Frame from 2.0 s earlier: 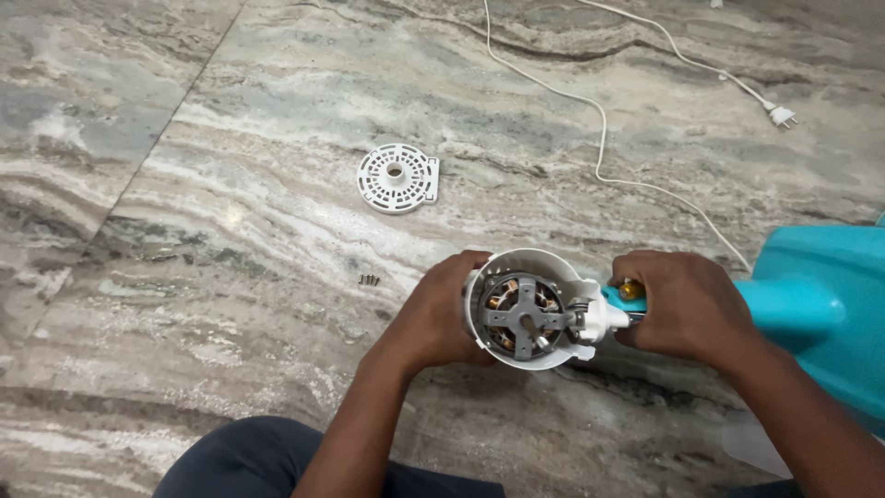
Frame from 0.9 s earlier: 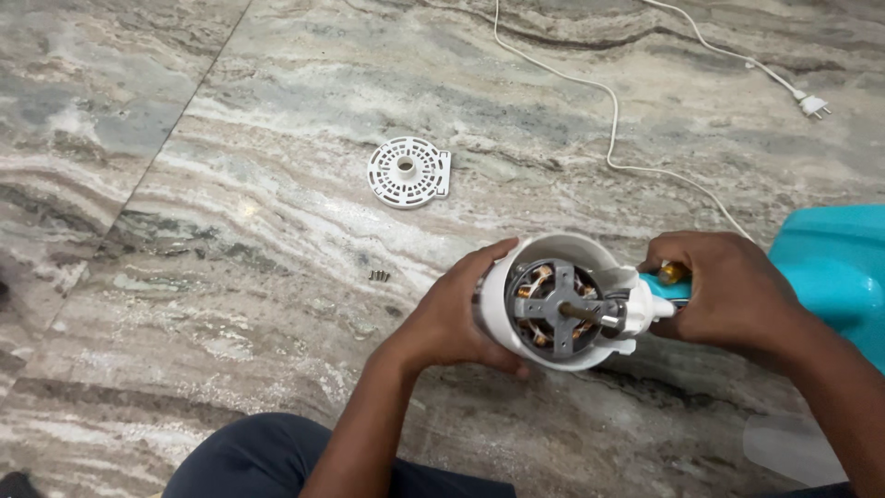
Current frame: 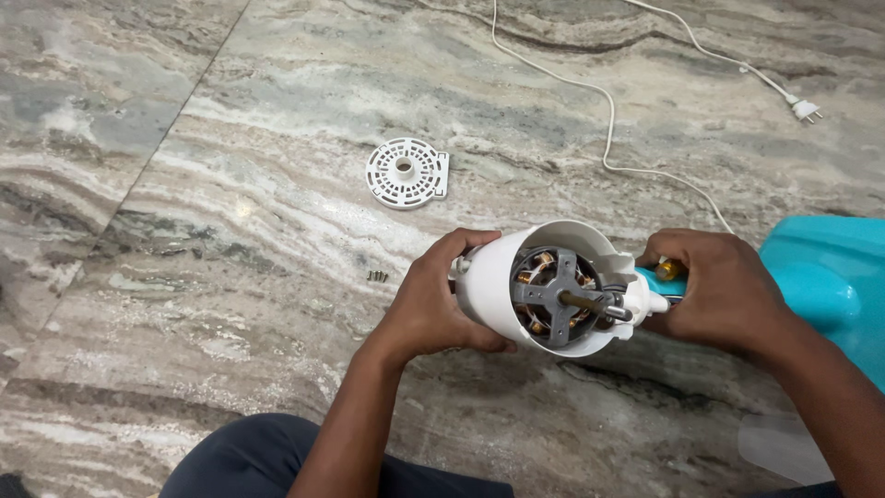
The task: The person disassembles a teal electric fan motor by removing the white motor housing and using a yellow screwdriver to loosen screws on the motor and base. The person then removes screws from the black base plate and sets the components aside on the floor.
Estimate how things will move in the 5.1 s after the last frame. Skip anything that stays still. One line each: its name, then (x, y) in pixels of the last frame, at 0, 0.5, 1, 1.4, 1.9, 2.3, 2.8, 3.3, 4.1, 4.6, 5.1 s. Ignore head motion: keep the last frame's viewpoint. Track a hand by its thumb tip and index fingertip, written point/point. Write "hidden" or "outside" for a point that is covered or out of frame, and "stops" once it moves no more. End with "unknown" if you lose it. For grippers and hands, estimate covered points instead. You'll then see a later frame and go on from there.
white motor housing: (492, 286) (486, 291) (484, 282) (485, 287) (489, 277) (480, 281) (488, 296) (500, 270) (520, 277) (523, 272) (520, 268)
teal fan body with motor: (795, 293) (799, 285) (796, 298) (799, 296) (790, 292) (778, 297) (778, 311) (809, 304) (822, 291) stops
yellow screwdriver: (668, 268) (667, 268) (663, 265) (662, 265) (653, 266) (643, 267) (647, 264) (690, 260) (708, 262) (712, 254) (708, 260)
left hand: (511, 350)/(498, 240) (506, 362)/(496, 254) (501, 347)/(486, 244) (506, 356)/(478, 231) (487, 312)/(487, 239) (472, 279)/(482, 250) (481, 287)/(488, 240) (461, 293)/(465, 217) (497, 342)/(494, 214) (485, 329)/(483, 217) (487, 327)/(484, 214)
right hand: (628, 313)/(648, 279) (635, 312)/(647, 275) (629, 319)/(645, 281) (635, 315)/(651, 284) (625, 313)/(635, 275) (619, 315)/(629, 280) (623, 319)/(636, 282) (650, 318)/(667, 281) (659, 325)/(682, 286) (664, 320)/(676, 271) (652, 321)/(667, 277)

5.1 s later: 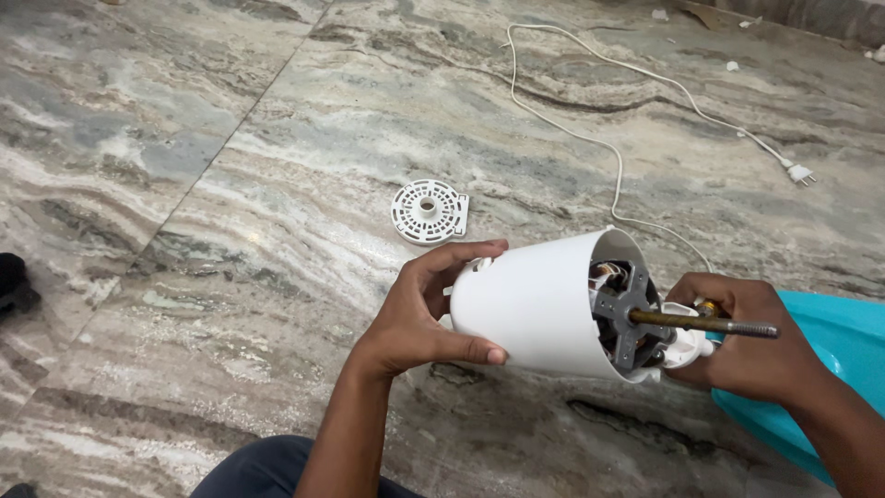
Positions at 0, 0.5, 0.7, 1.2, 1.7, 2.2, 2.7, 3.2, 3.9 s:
white motor housing: (531, 304) (521, 295) (521, 301) (517, 338) (503, 345) (498, 326) (492, 334) (495, 332) (484, 342)
teal fan body with motor: (813, 346) (804, 339) (803, 342) (796, 349) (788, 347) (787, 347) (778, 345) (771, 340) (764, 323)
yellow screwdriver: (707, 308) (696, 304) (697, 309) (699, 333) (685, 335) (676, 320) (656, 319) (649, 314) (645, 328)
left hand: (498, 358)/(499, 253) (495, 352)/(488, 242) (498, 361)/(486, 218) (480, 392)/(512, 264) (456, 396)/(504, 282) (477, 377)/(507, 265) (475, 384)/(508, 292) (489, 398)/(501, 265) (479, 398)/(515, 305)
right hand: (654, 365)/(668, 323) (661, 362)/(678, 313) (653, 361)/(672, 321) (661, 379)/(666, 339) (661, 385)/(651, 335) (643, 361)/(649, 324) (635, 365)/(644, 329) (633, 362)/(643, 327) (629, 366)/(622, 325)

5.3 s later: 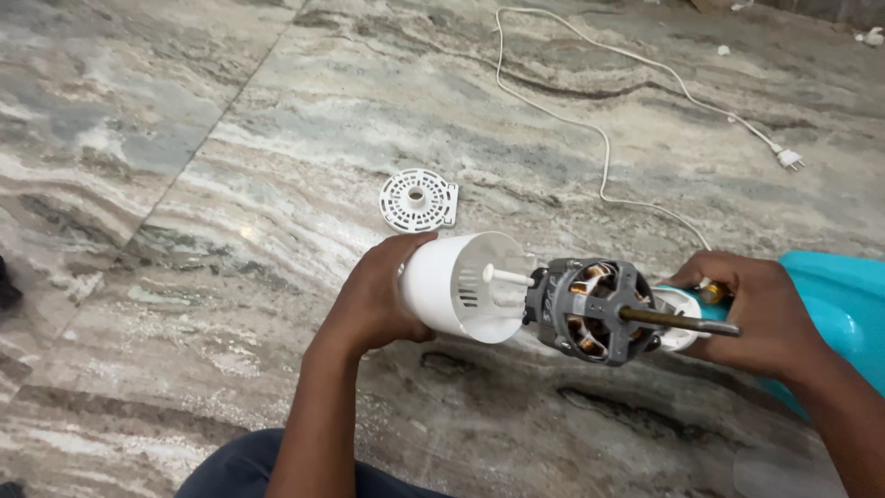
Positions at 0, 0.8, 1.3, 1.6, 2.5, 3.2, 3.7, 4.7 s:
white motor housing: (456, 286) (366, 199) (325, 225) (320, 221) (301, 241) stops
teal fan body with motor: (816, 313) (782, 309) (774, 309) (766, 306) (748, 313) (733, 316) (719, 310) (726, 303)
yellow screwdriver: (712, 292) (670, 300) (655, 303) (647, 301) (623, 309) (608, 302) (599, 291) (612, 280)
left hand: (434, 341)/(434, 236) (395, 258)/(312, 193) (327, 272)/(268, 210) (328, 271)/(265, 207) (474, 389)/(503, 307) (479, 345)/(490, 305) (472, 340)/(474, 303) (501, 366)/(486, 248)
right hand: (668, 340)/(674, 296) (628, 341)/(644, 304) (631, 348)/(638, 306) (626, 348)/(635, 311) (614, 351)/(614, 313) (603, 347)/(600, 307) (600, 339)/(576, 281) (616, 341)/(592, 262)

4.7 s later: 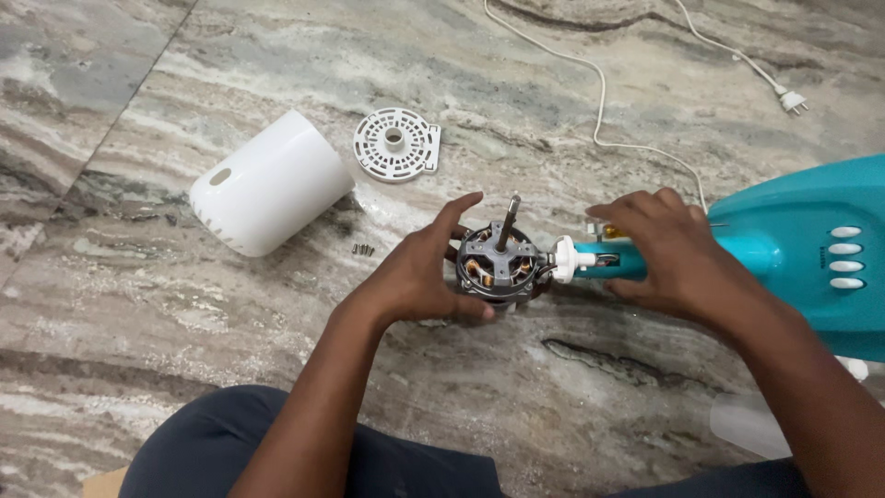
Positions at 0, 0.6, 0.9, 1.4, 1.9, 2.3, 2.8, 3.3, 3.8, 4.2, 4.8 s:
teal fan body with motor: (733, 255) (629, 240) (662, 232) (683, 216) (687, 206) (688, 203) (689, 230) (686, 227) (687, 222) (685, 222) (687, 248)
yellow screwdriver: (610, 231) (672, 228) (711, 190) (810, 173) outside outside outside outside outside (872, 184) outside
left hand: (493, 321)/(478, 195) (491, 259)/(473, 212) (489, 252)/(472, 211) (478, 227)/(458, 200) (476, 221)/(462, 215) (471, 223)/(446, 204) (470, 223)/(450, 201) (469, 233)/(445, 204) (471, 246)/(445, 198) (479, 246)/(449, 204) (476, 252)/(452, 206)
right hand: (610, 295)/(589, 212) (632, 236)/(632, 236) (682, 198)/(682, 202) (866, 145)/outside (847, 144)/outside (845, 136)/(877, 142) (856, 150)/(884, 155) outside (865, 150)/(874, 147) (805, 188)/(847, 194) (818, 231)/(866, 233)

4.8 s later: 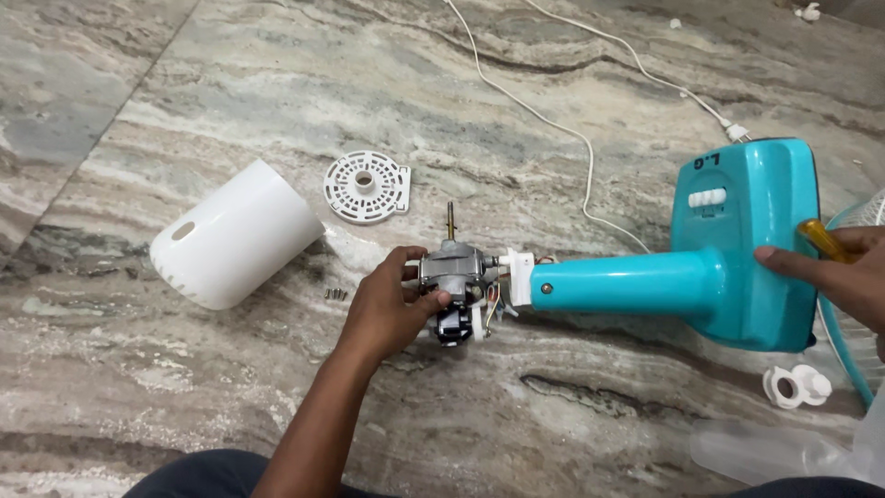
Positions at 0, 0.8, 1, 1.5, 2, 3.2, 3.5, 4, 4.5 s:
teal fan body with motor: (643, 284) (599, 276) (570, 279) (557, 280) (568, 279) (686, 300) (682, 294) (673, 282) (671, 283)
yellow screwdriver: (824, 242) (616, 235) (580, 245) (565, 261) (593, 239) (584, 257) (580, 258) (566, 262) (566, 266)
left hand: (446, 299)/(420, 253) (450, 265)/(408, 251) (457, 266)/(414, 253) (475, 287)/(425, 252) (474, 301)/(438, 272) (495, 324)/(444, 251) (491, 323)/(441, 259) (487, 315)/(436, 269) (481, 317)/(445, 273)
right hand: (758, 261)/(801, 261) (604, 237)/(603, 229) (569, 253)/(575, 231) (564, 252)/(576, 240) (565, 254)/(579, 241) (547, 322)/(560, 257) (545, 319)/(560, 259) (543, 316)/(557, 263) (546, 307)/(556, 266)

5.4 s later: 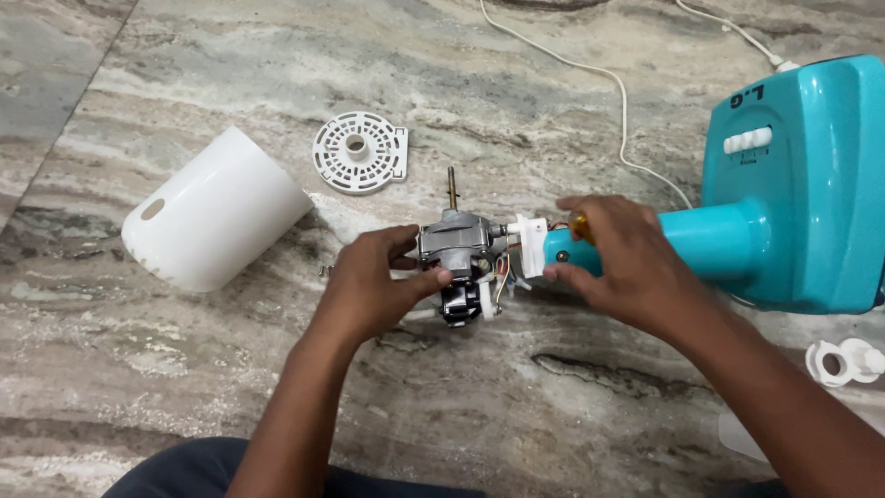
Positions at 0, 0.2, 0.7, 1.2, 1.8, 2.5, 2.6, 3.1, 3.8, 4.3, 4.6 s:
teal fan body with motor: (684, 242) (706, 239) (677, 240) (653, 226) (654, 232) (647, 230) (647, 231) (651, 230) (661, 218) (612, 247) (604, 243)
yellow screwdriver: (581, 225) (626, 191) (605, 226) (593, 233) (565, 275) (560, 282) (562, 281) (568, 273) (574, 230) (606, 219) (593, 215)
left hand: (450, 283)/(418, 233) (400, 264)/(392, 236) (422, 321)/(428, 310) (431, 335)/(421, 310) (433, 327)/(430, 320) (427, 328)/(428, 319) (426, 331)/(426, 321) (436, 330)/(427, 317) (434, 328)/(429, 319) (420, 241)/(411, 223) (445, 250)/(417, 229)
right hand: (553, 268)/(562, 209) (599, 202)/(610, 207) (587, 234)/(603, 257) (576, 242)/(593, 262) (522, 290)/(548, 303) (523, 301)/(550, 316) (524, 300)/(551, 315) (528, 294)/(552, 302) (569, 244)/(558, 249) (616, 204)/(617, 195) (606, 198)/(604, 193)

